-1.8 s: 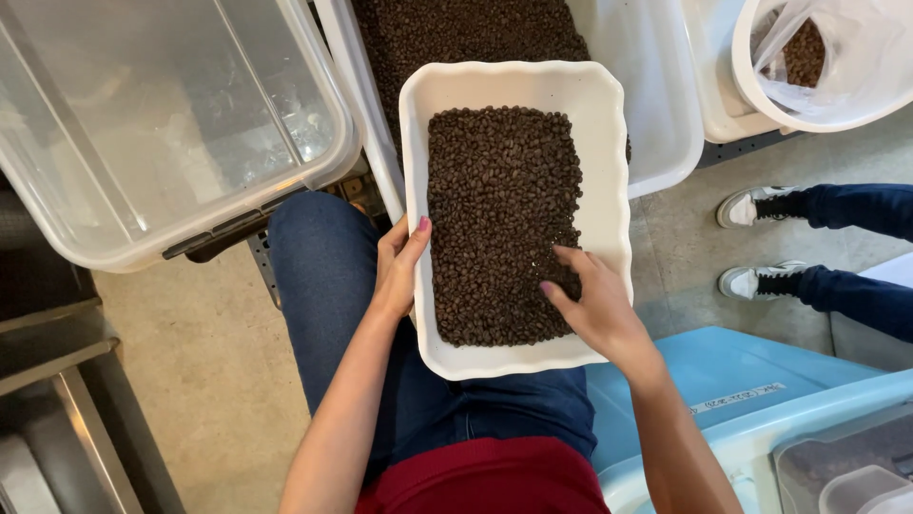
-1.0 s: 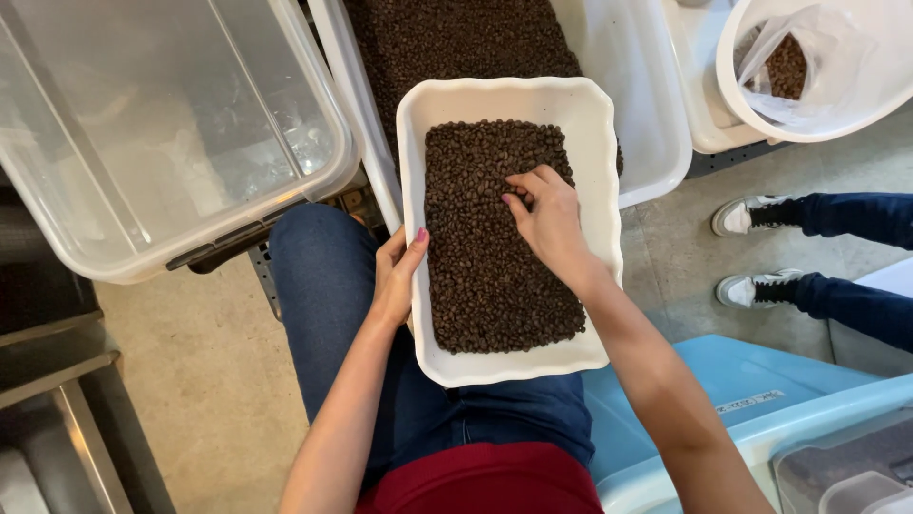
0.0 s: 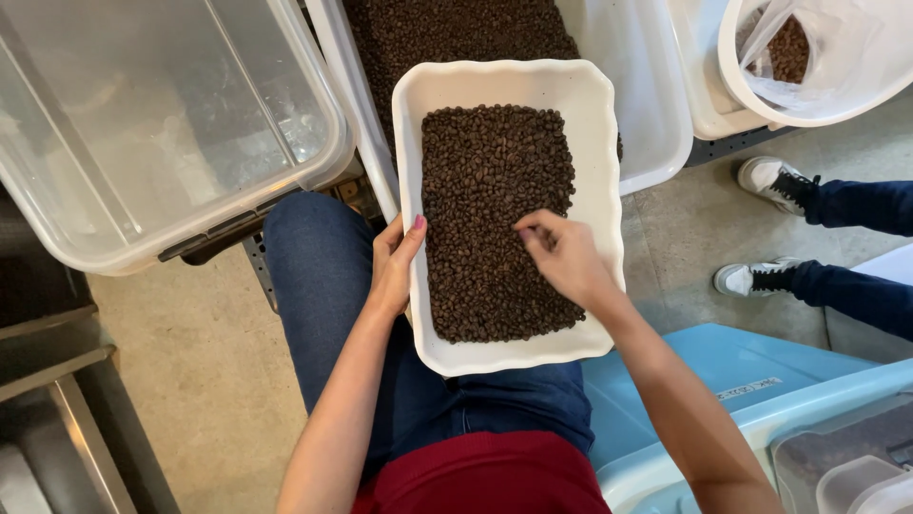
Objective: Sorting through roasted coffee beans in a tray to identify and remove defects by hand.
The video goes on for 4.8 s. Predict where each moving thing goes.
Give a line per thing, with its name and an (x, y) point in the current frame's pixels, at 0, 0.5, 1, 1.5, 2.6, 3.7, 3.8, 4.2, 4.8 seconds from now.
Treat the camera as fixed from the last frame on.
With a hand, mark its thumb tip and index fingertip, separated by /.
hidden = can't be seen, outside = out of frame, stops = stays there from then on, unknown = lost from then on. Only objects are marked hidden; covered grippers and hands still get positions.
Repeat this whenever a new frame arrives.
right hand: (532, 238)/(515, 233) (506, 239)/(501, 239) (534, 240)/(519, 252) (495, 291)/(478, 290) (483, 290)/(476, 290) (481, 265)/(474, 265) (487, 264)/(475, 267) (498, 264)/(494, 269) (535, 255)/(522, 265)

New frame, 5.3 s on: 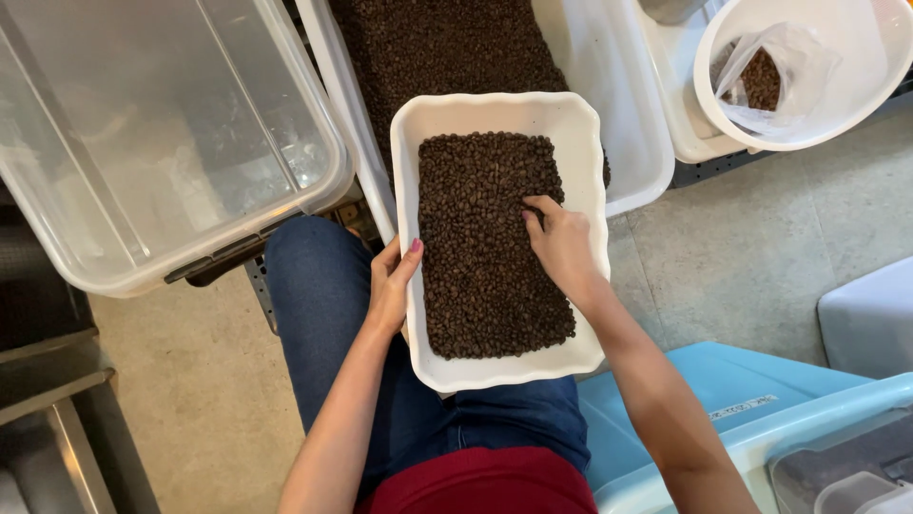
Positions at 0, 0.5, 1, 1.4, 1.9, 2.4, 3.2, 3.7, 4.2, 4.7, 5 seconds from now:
white scalloped tray of coffee beans: (501, 240) (501, 241) (503, 251) (483, 196) outside outside (289, 10) (290, 53) (376, 99) (464, 157) (471, 189)
black plastic scoop: hidden hidden hidden hidden (473, 124) (473, 124) (502, 114) (522, 45) outside (538, 71) (552, 99)
left hand: (422, 241)/(417, 221) (420, 242)/(412, 224) (421, 245)/(430, 235) (395, 199)/(397, 193) (234, 12)/(243, 1) (187, 31)/(192, 16) (227, 38)/(233, 41) (214, 90)/(219, 74) (310, 131)/(300, 117) (394, 189)/(366, 168) (395, 224)/(395, 193)
right hand: (533, 214)/(526, 204) (540, 212)/(535, 219) (787, 91)/(780, 88) (659, 101)/(642, 89) (512, 134)/(526, 138) (516, 120)/(531, 121) (517, 171)/(547, 146) (579, 139)/(573, 112) (668, 102)/(654, 42) (606, 193)/(638, 75) (632, 203)/(644, 92)

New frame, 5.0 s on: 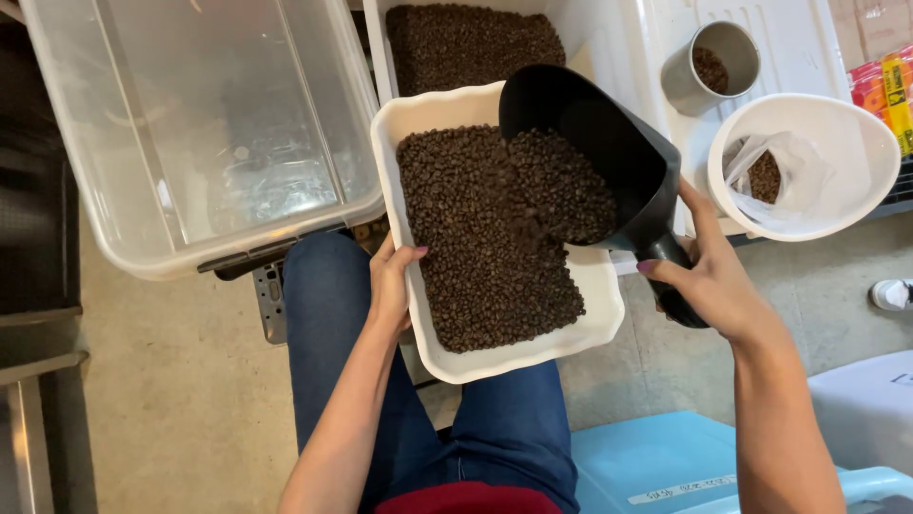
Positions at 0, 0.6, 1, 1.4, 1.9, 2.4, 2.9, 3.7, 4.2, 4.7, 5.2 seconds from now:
white scalloped tray of coffee beans: (495, 231) (498, 259) (498, 273) (492, 284) (489, 295) (493, 299) (498, 306) (503, 304) (502, 299) (512, 306) (507, 305)
black plastic scoop: (596, 168) (568, 215) (658, 142) (574, 151) (553, 156) (544, 149) stops
left hand: (420, 252)/(423, 224) (425, 274)/(430, 244) (422, 283)/(428, 249) (438, 277)/(431, 235) (431, 278)/(433, 235) (441, 293)/(433, 251) (446, 308)/(431, 267) (449, 308)/(429, 269) (433, 302)/(436, 284) (453, 258)/(436, 271) (447, 257)/(440, 264)
right hand: (647, 268)/(666, 173) (626, 309)/(652, 217) (655, 223)/(667, 202) (594, 190)/(602, 184) (606, 184)/(613, 173) (612, 278)/(610, 267) (516, 369)/(516, 356) (620, 288)/(618, 281) (801, 159)/(837, 144) (527, 191)/(524, 202) (480, 261)/(497, 265)

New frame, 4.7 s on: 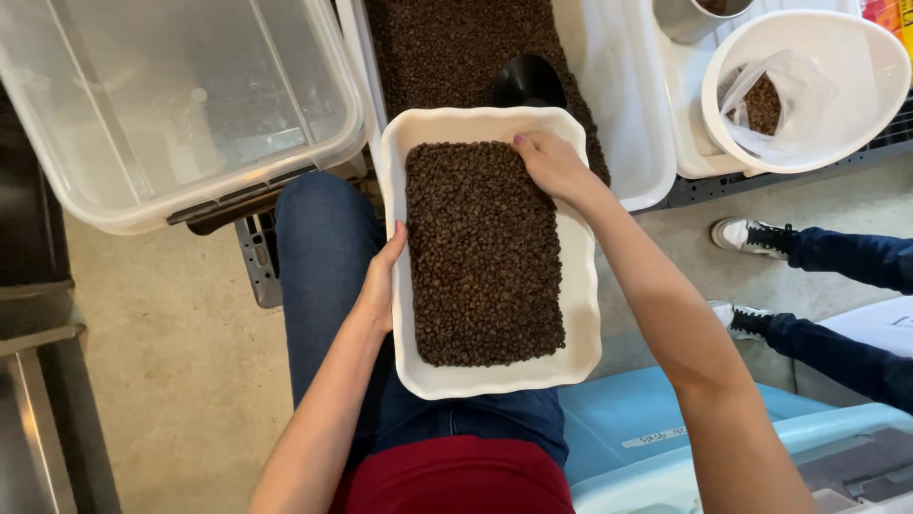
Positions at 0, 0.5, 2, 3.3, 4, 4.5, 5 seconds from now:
right hand: (509, 134)/(508, 150) (459, 209)/(481, 216) (516, 200)/(497, 205) (486, 246)/(490, 247) (562, 259)/(558, 249) (565, 261)/(565, 257) (566, 276)/(566, 266)

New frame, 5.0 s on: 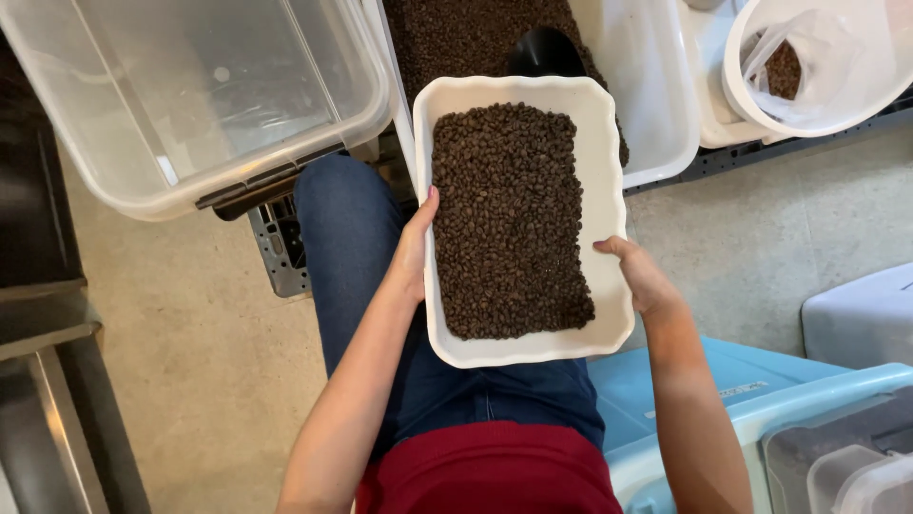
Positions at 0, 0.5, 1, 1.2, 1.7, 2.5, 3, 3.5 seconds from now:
white scalloped tray of coffee beans: (522, 220) (518, 202) (499, 202) (482, 210) (455, 212) (420, 204) stops
left hand: (447, 169)/(449, 193) (436, 229)/(423, 215) (392, 247)/(387, 226) (361, 246)/(351, 223) (339, 232)/(302, 219) (307, 255)/(249, 224) (359, 222)/(307, 210) (353, 163)/(373, 174)
right hand: (593, 246)/(590, 238) (577, 242)/(575, 239) (555, 264)/(558, 253) (521, 282)/(528, 262) (534, 265)/(537, 262) (497, 271)/(513, 260) (548, 211)/(541, 221) (435, 148)/(447, 150)

